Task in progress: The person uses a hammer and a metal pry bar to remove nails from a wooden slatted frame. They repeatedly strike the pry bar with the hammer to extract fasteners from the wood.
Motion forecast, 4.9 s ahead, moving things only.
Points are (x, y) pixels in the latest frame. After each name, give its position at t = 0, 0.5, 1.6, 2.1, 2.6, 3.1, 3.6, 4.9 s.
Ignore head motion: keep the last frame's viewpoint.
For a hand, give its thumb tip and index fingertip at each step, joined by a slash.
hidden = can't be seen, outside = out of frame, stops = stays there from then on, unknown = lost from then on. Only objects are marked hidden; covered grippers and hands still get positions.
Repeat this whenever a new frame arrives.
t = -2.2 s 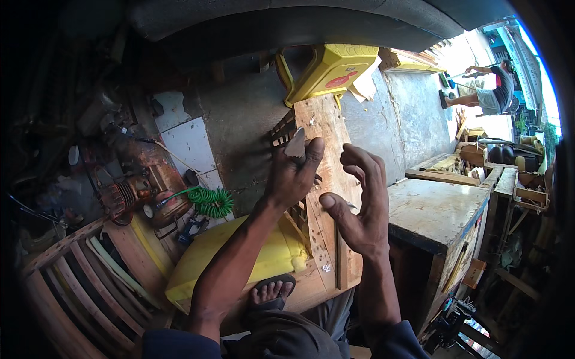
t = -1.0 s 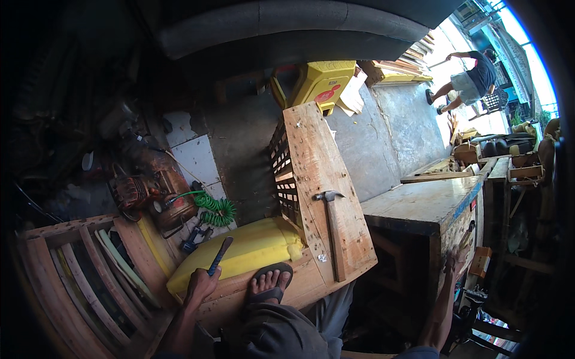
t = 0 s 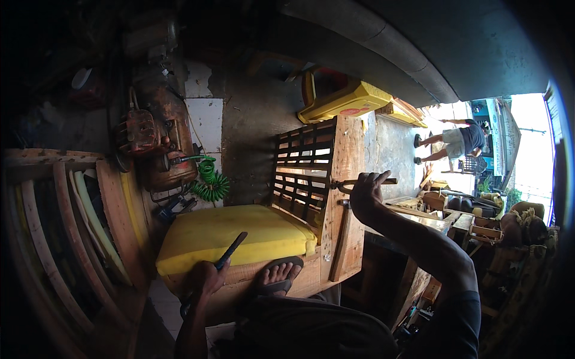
blue pry bar with flat chisel tip: (217, 267) (217, 265) (218, 265) (218, 266) (217, 266) (208, 262) (211, 262) (356, 177)
pincers with yellow handles: (359, 184) (354, 187) (357, 180) (356, 181) (356, 182) (354, 189) (353, 197) (418, 284)
left hand: (229, 260)/(218, 275) (229, 260)/(218, 278) (228, 261)/(214, 277) (231, 259)/(219, 278) (229, 261)/(216, 278) (221, 258)/(210, 272) (224, 260)/(214, 270) (378, 170)/(357, 180)
right hand: (361, 197)/(367, 184) (344, 203)/(349, 187) (350, 195)/(351, 184) (347, 203)/(358, 187) (355, 197)/(359, 190) (348, 202)/(351, 198) (348, 202)/(355, 196) (409, 235)/(420, 226)

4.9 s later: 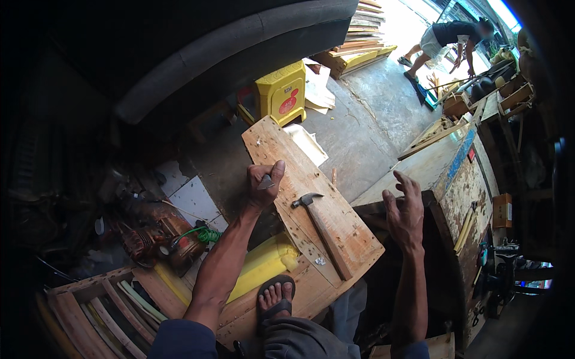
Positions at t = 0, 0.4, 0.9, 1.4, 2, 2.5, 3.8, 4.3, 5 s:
claw hammer with wooden handle: (323, 232) (323, 232) (323, 232) (323, 232) (323, 232) (323, 232) (323, 232) (323, 232) (293, 214)
blue pry bar with flat chisel tip: (265, 183) (291, 186) (268, 131) (265, 136) (334, 145) (437, 261) (412, 312) (300, 242) (260, 257)
left hand: (281, 161)/(275, 182) (302, 174)/(299, 177) (269, 102)/(277, 120) (269, 112)/(274, 125) (296, 207)/(290, 202) (333, 237)/(328, 232) (434, 222)/(427, 225) (319, 234)/(306, 253) (255, 232)/(259, 253)
right hand: (387, 194)/(397, 173) (254, 179)/(267, 150) (242, 74)/(251, 84) (238, 85)/(245, 93) (357, 83)/(355, 93) (501, 260)/(490, 267) (439, 297)/(423, 304) (337, 243)/(352, 224) (304, 237)/(311, 229)

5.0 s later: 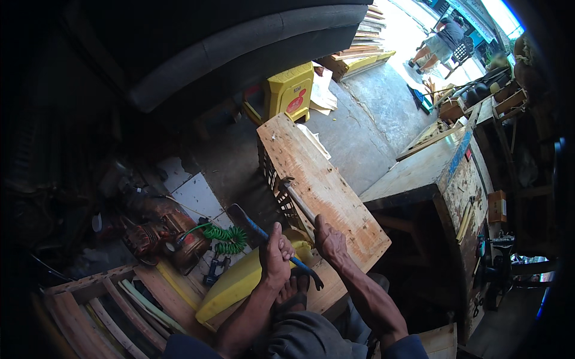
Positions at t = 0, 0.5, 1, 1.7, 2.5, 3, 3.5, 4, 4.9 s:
claw hammer with wooden handle: (304, 208) (276, 204) (293, 197) (349, 228) (345, 220) (350, 222) (354, 188) (314, 146) (319, 141)
blue pry bar with flat chisel tip: (279, 249) (246, 251) (252, 275) (310, 264) (266, 183) (300, 200) (317, 213) (316, 212) (322, 198)
left hand: (273, 224)/(278, 244) (243, 232)/(248, 251) (246, 257)/(253, 272) (313, 245)/(313, 258) (276, 160)/(273, 185) (319, 187)/(304, 199) (338, 211)/(323, 219) (337, 207)/(323, 217) (337, 186)/(324, 199)
right hand: (315, 231)/(322, 222) (305, 232)/(299, 207) (312, 210)/(308, 196) (456, 215)/(467, 216) (342, 242)/(356, 229) (348, 240)/(359, 228) (349, 205)/(354, 201) (329, 162)/(338, 155) (329, 155)/(339, 147)

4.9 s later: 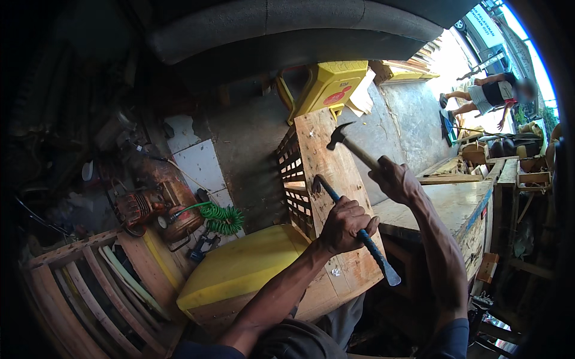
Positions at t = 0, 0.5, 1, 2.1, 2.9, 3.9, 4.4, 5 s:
claw hammer with wooden handle: (366, 158) (361, 173) (373, 178) (349, 247) stops
blue pry bar with flat chisel tip: (355, 226) (356, 226) (365, 231) (219, 242) (234, 291) (242, 292) stops
pincers with yellow handles: (464, 271) (464, 271) (464, 271) (464, 271) (370, 224) (351, 191) stops
left hand: (374, 218)/(357, 228) (375, 218)/(358, 228) (384, 221)/(365, 232) (211, 212)/(212, 242) (252, 288)/(238, 289) (260, 288)/(244, 292) stops
right hand: (371, 176)/(381, 171) (374, 181)/(375, 173) (387, 189)/(386, 182) (460, 263)/(469, 266) (379, 246)/(379, 227) (354, 199)/(353, 185) (343, 206)/(348, 194) (348, 207)/(354, 197)

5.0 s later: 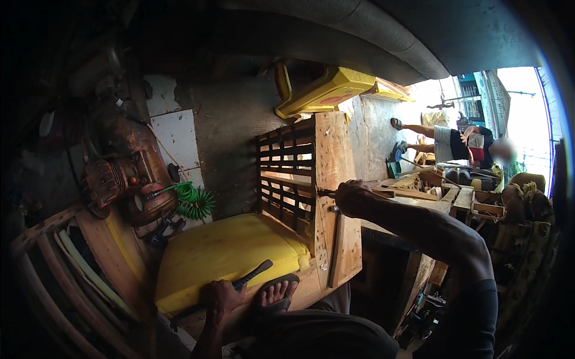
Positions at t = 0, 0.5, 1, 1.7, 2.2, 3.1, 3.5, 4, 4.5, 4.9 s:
blue pry bar with flat chisel tip: (225, 290) (226, 291) (224, 291) (223, 291) (224, 293) (222, 290) (223, 289) (225, 290) (219, 275) (288, 286)
pincers with yellow handles: (346, 194) (342, 196) (351, 199) (337, 195) (339, 195) (345, 198) (338, 197) (339, 198) (307, 265) (300, 256)
left hand: (246, 286)/(227, 291) (245, 289)/(226, 294) (245, 288)/(225, 294) (243, 288)/(224, 293) (243, 289)/(224, 295) (241, 286)/(224, 288) (242, 287)/(223, 290) (244, 287)/(224, 291) (230, 275)/(217, 287) (224, 249)/(209, 236)
right hand: (341, 207)/(345, 198) (349, 212)/(342, 203) (345, 204)/(344, 194) (340, 208)/(338, 203) (353, 202)/(355, 202) (341, 201)/(342, 197) (337, 211)/(337, 204) (334, 204)/(330, 201) (315, 272)/(321, 260) (314, 269)/(327, 257)

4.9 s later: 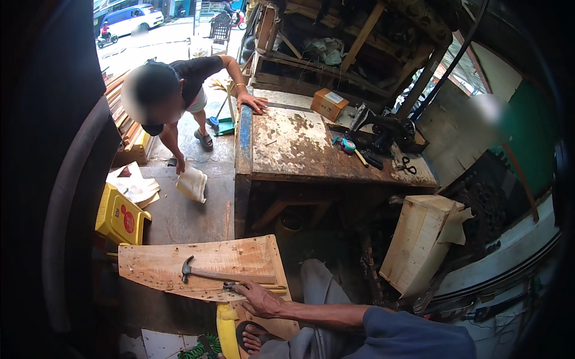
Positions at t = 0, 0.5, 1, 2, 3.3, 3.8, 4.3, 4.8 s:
blue pry bar with flat chisel tip: (243, 337) (242, 268) (260, 283) (296, 155) hidden hidden hidden hidden
pincers with yellow handles: (253, 288) (237, 295) (237, 295) hidden hidden hidden hidden hidden
blue ribbed crowbar: hidden hidden hidden hidden hidden hidden (456, 328) (452, 283)
left hand: (223, 353)/(218, 355) (246, 245)/(253, 271) (245, 259)/(261, 273) (299, 168)/(299, 158) (398, 290)/(393, 279) (400, 284)/(394, 278) (391, 288)/(384, 284) (388, 289)/(393, 265)
right hand: (242, 304)/(235, 287) (276, 297)/(269, 277) (285, 315)/(279, 311) (319, 337)/(321, 336) (420, 330)/(418, 330) (420, 316)/(420, 320) (459, 334)/(455, 336) (474, 306)/(469, 298)

